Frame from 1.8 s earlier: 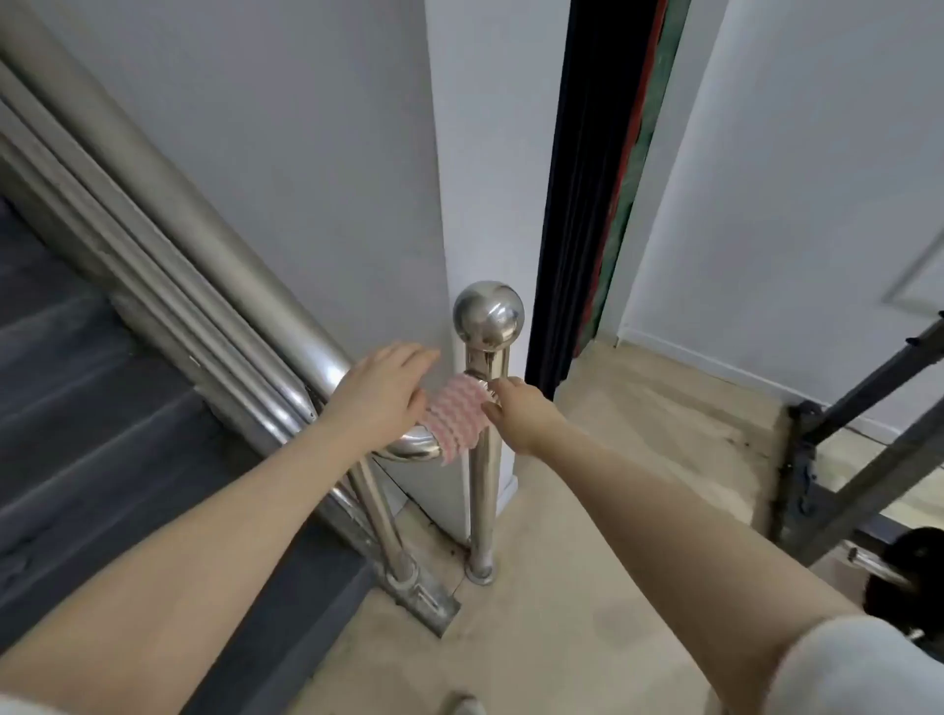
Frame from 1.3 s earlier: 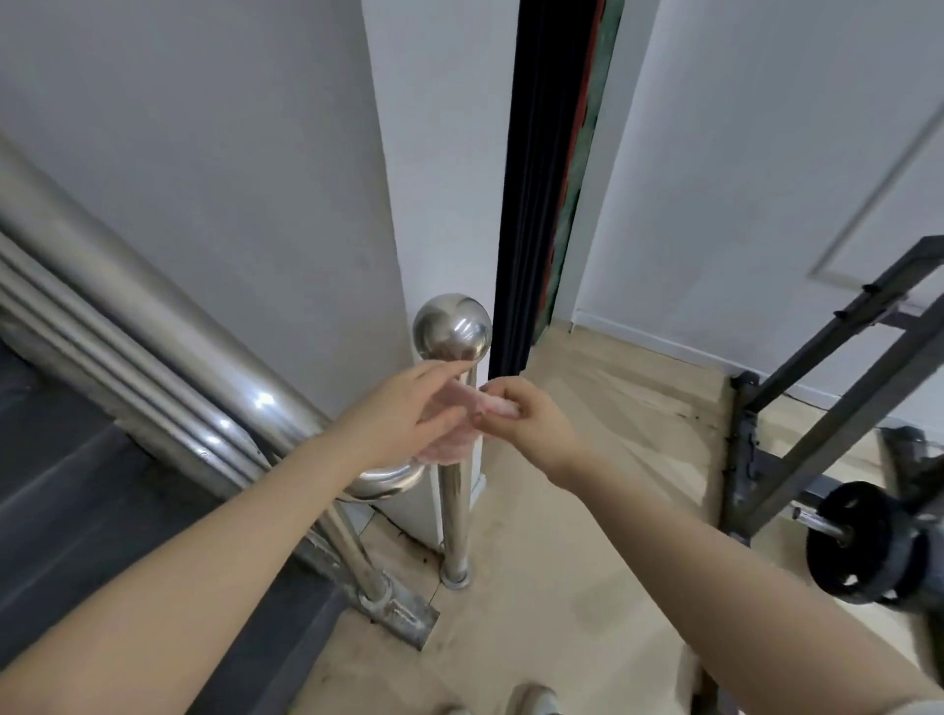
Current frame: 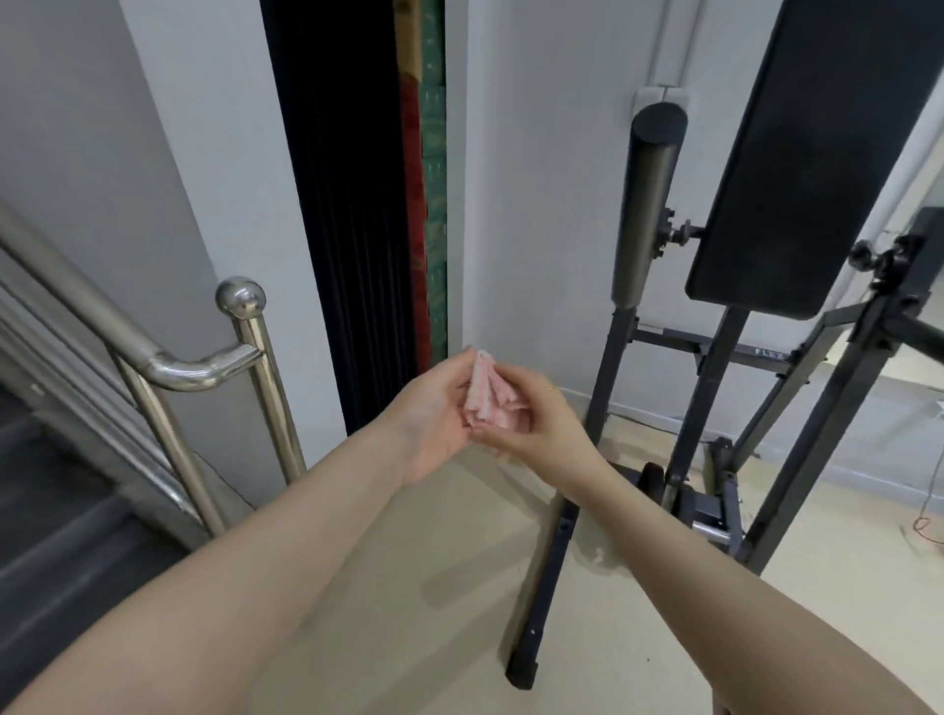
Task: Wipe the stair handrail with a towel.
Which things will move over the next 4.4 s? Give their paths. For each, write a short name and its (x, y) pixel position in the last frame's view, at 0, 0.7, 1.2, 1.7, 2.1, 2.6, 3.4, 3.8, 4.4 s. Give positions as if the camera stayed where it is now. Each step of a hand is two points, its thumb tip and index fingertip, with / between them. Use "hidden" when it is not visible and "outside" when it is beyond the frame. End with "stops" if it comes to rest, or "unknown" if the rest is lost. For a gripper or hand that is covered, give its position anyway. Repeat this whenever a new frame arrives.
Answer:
pink and white towel: (490, 398) (685, 236) (665, 197) (642, 219) (634, 219) (628, 255) (638, 233) (621, 263) (620, 289)
left hand: (486, 353)/(516, 399) (657, 238)/(617, 194) (645, 186)/(625, 152) (644, 192)/(616, 171) (650, 189)/(608, 191) (637, 222)/(616, 208) (625, 252)/(615, 224) (636, 252)/(610, 228) (639, 292)/(602, 295)
right hand: (462, 428)/(476, 374) (700, 226)/(683, 221) (679, 205)/(655, 174) (636, 235)/(649, 193) (627, 234)/(640, 193) (625, 262)/(629, 231) (634, 237)/(630, 205) (618, 268)/(615, 237) (625, 292)/(599, 281)

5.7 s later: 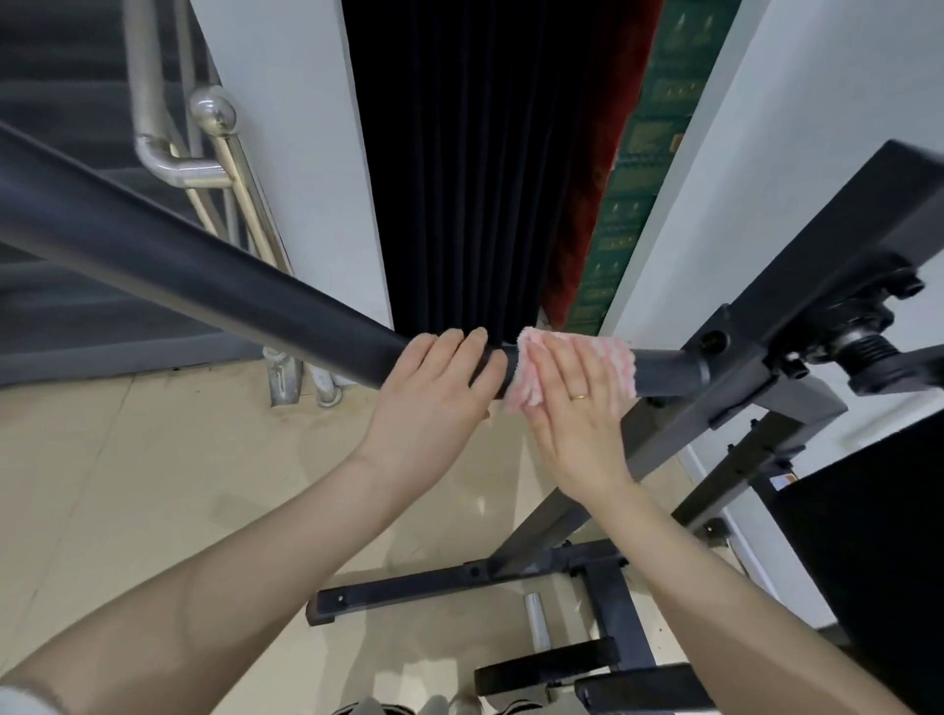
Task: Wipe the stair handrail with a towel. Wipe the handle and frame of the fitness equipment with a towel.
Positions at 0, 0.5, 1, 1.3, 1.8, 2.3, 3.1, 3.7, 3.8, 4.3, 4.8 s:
pink and white towel: (569, 366) (609, 368) (540, 366) (479, 362) (252, 291) (387, 343) (531, 363) outside outside outside outside
left hand: (465, 403)/(481, 350) (475, 408)/(484, 349) (429, 388)/(449, 357) (311, 337)/(346, 331) (137, 272)/(182, 216) (265, 339)/(294, 281) (344, 364)/(364, 333) outside outside outside outside
right hand: (529, 394)/(532, 344) (577, 384)/(580, 340) (527, 388)/(509, 340) (431, 382)/(436, 324) (255, 313)/(247, 232) (355, 367)/(356, 293) (502, 384)/(508, 328) outside outside unknown

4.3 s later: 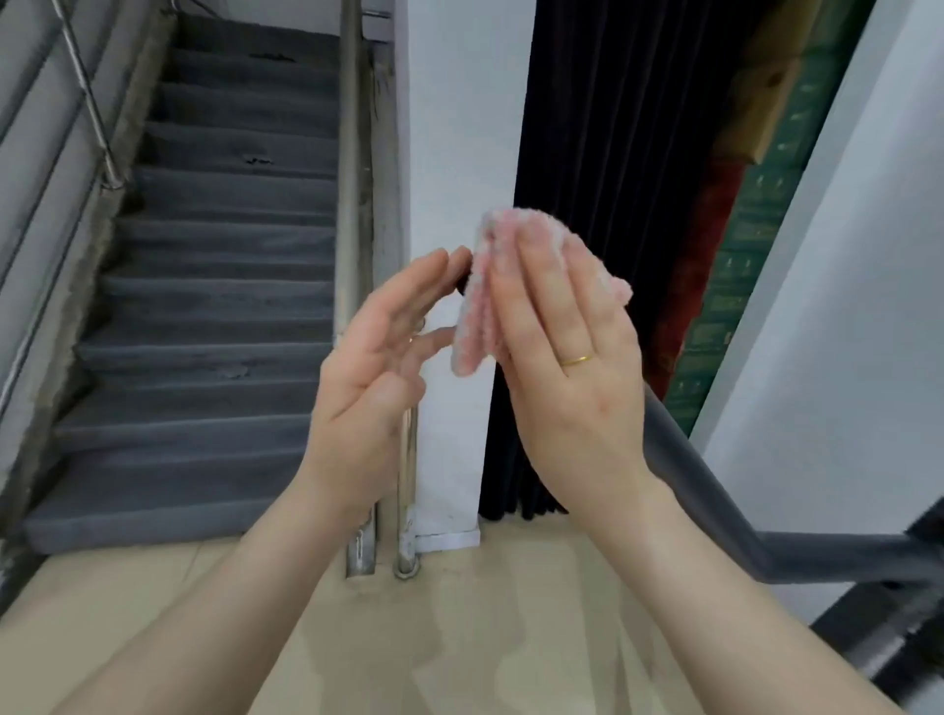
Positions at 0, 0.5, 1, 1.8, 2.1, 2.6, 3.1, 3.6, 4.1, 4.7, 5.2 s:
pink and white towel: (509, 280) (316, 382) (407, 438) (694, 446) (744, 457) (909, 523) (887, 529) (879, 544) (854, 557) (827, 543) (803, 523)
left hand: (430, 377)/(462, 263) (263, 418)/(303, 356) (345, 415)/(362, 393) (680, 423)/(699, 425) (801, 416)/(829, 430) (912, 531)/(943, 538) (922, 539)/(943, 551) (871, 540)/(924, 551) (848, 558)/(893, 570) (898, 519)/(917, 524) (895, 495)/(896, 501)
right hand: (504, 308)/(493, 235) (323, 373)/(299, 344) (419, 426)/(409, 426) (720, 449)/(710, 434) (771, 463)/(771, 451) (896, 499)/outside (892, 517)/(926, 543) (858, 530)/(898, 556) (829, 537)/(869, 575) (835, 535)/(866, 571) (837, 525)/(774, 522)

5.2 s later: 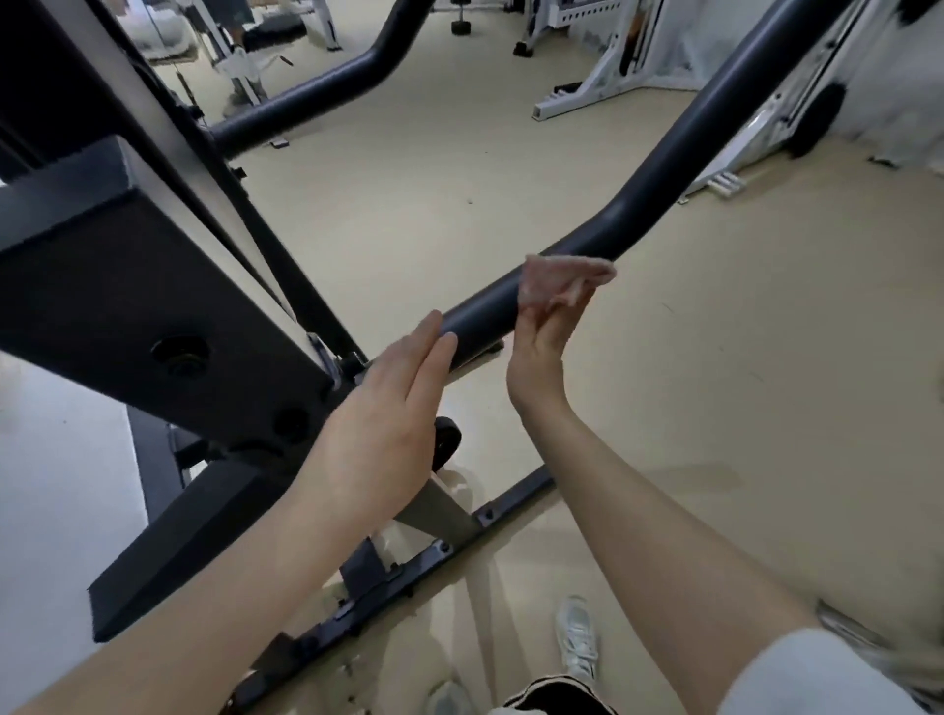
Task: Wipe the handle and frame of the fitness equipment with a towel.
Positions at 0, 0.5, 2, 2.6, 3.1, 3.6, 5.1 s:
pink and white towel: (561, 280) (638, 200) outside outside (802, 43) (551, 261) (358, 292)
left hand: (398, 404)/(433, 343) (529, 291)/(529, 231) (726, 47)/(742, 56) outside (679, 171)/(687, 98) (522, 316)/(499, 273) (318, 400)/(248, 339)
right hand: (526, 284)/(595, 263) (612, 208)/(672, 176) (763, 31)/outside outside (765, 59)/(836, 2) (532, 305)/(520, 257) (378, 282)/(345, 281)

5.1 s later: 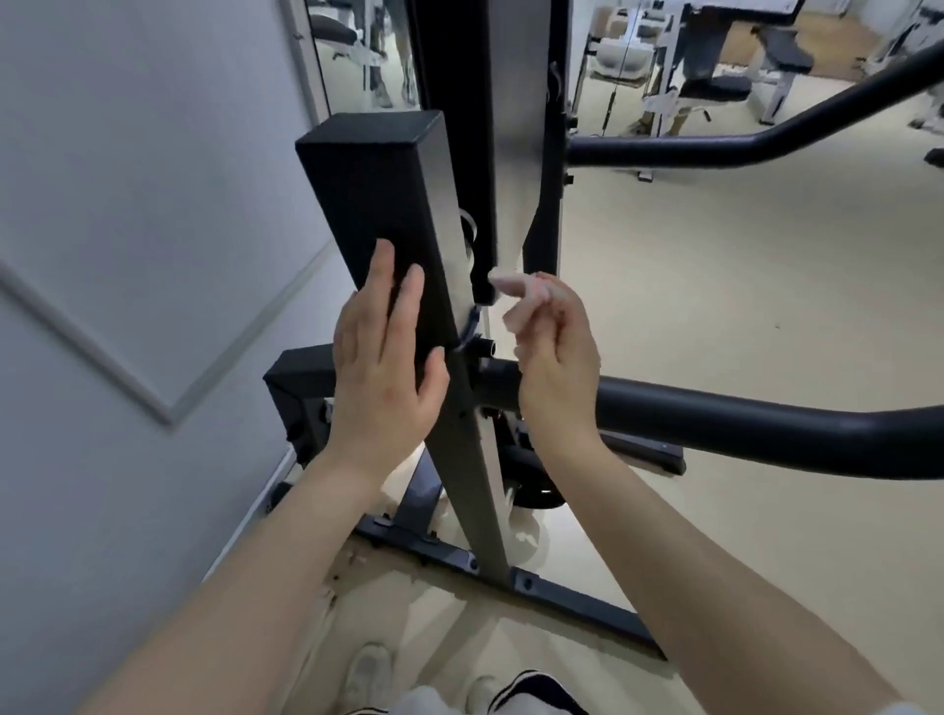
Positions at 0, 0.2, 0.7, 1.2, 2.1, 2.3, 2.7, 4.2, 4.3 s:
pink and white towel: (525, 298) (441, 251) (444, 304) (442, 279) (373, 167) (370, 167) (439, 239) (329, 137) (357, 116)
left hand: (432, 343)/(420, 269) (400, 334)/(376, 251) (387, 339)/(362, 242) (368, 267)/(359, 186) (363, 257)/(348, 162) (333, 267)/(338, 153) (360, 286)/(349, 181) (324, 227)/(328, 167) (312, 238)/(326, 164)
right hand: (542, 300)/(526, 284) (447, 288)/(459, 221) (441, 332)/(455, 267) (416, 293)/(428, 251) (320, 141)/(285, 149) (349, 147)/(297, 141) (419, 290)/(464, 191) (338, 187)/(316, 140) (366, 186)/(337, 148)

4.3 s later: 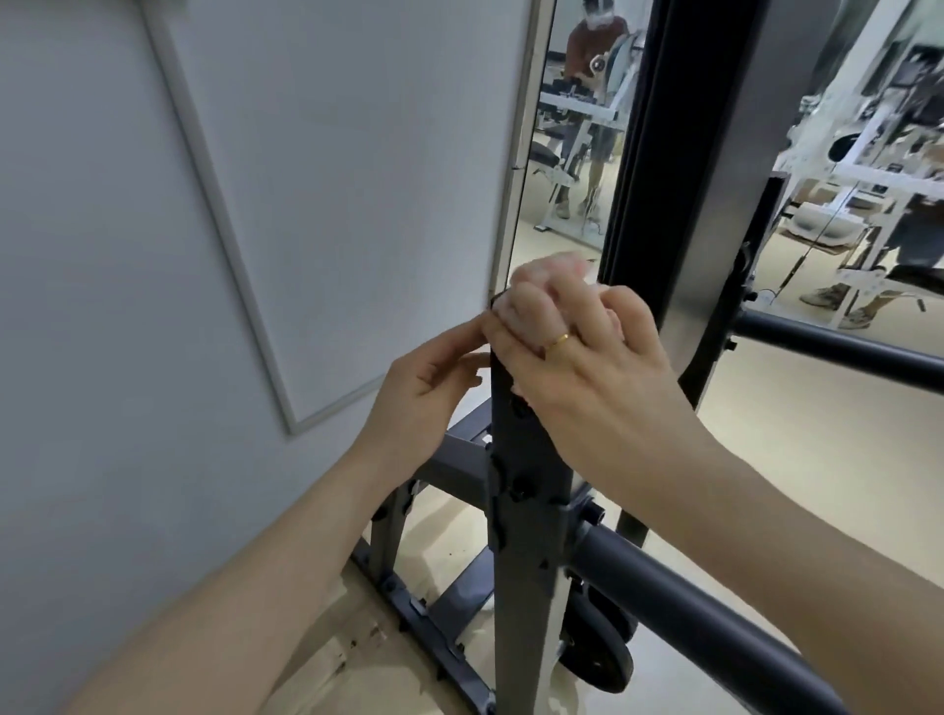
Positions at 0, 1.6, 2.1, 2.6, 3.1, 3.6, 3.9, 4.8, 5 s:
pink and white towel: (546, 288) (505, 351) (520, 449) (562, 395) (573, 389) (553, 425) (532, 461) (519, 449) (536, 459)
left hand: (469, 363)/(506, 316) (404, 413)/(437, 385) (467, 449)/(485, 379) (522, 414)/(522, 346) (515, 410)/(519, 346) (486, 402)/(508, 349) (479, 399)/(516, 360) (416, 432)/(455, 391) (442, 420)/(470, 375)
right hand: (532, 345)/(519, 305) (477, 395)/(464, 338) (496, 504)/(545, 426) (538, 412)/(602, 355) (549, 389)/(616, 328) (530, 461)/(571, 403) (525, 488)/(493, 443) (520, 476)/(483, 422) (539, 475)/(502, 421)

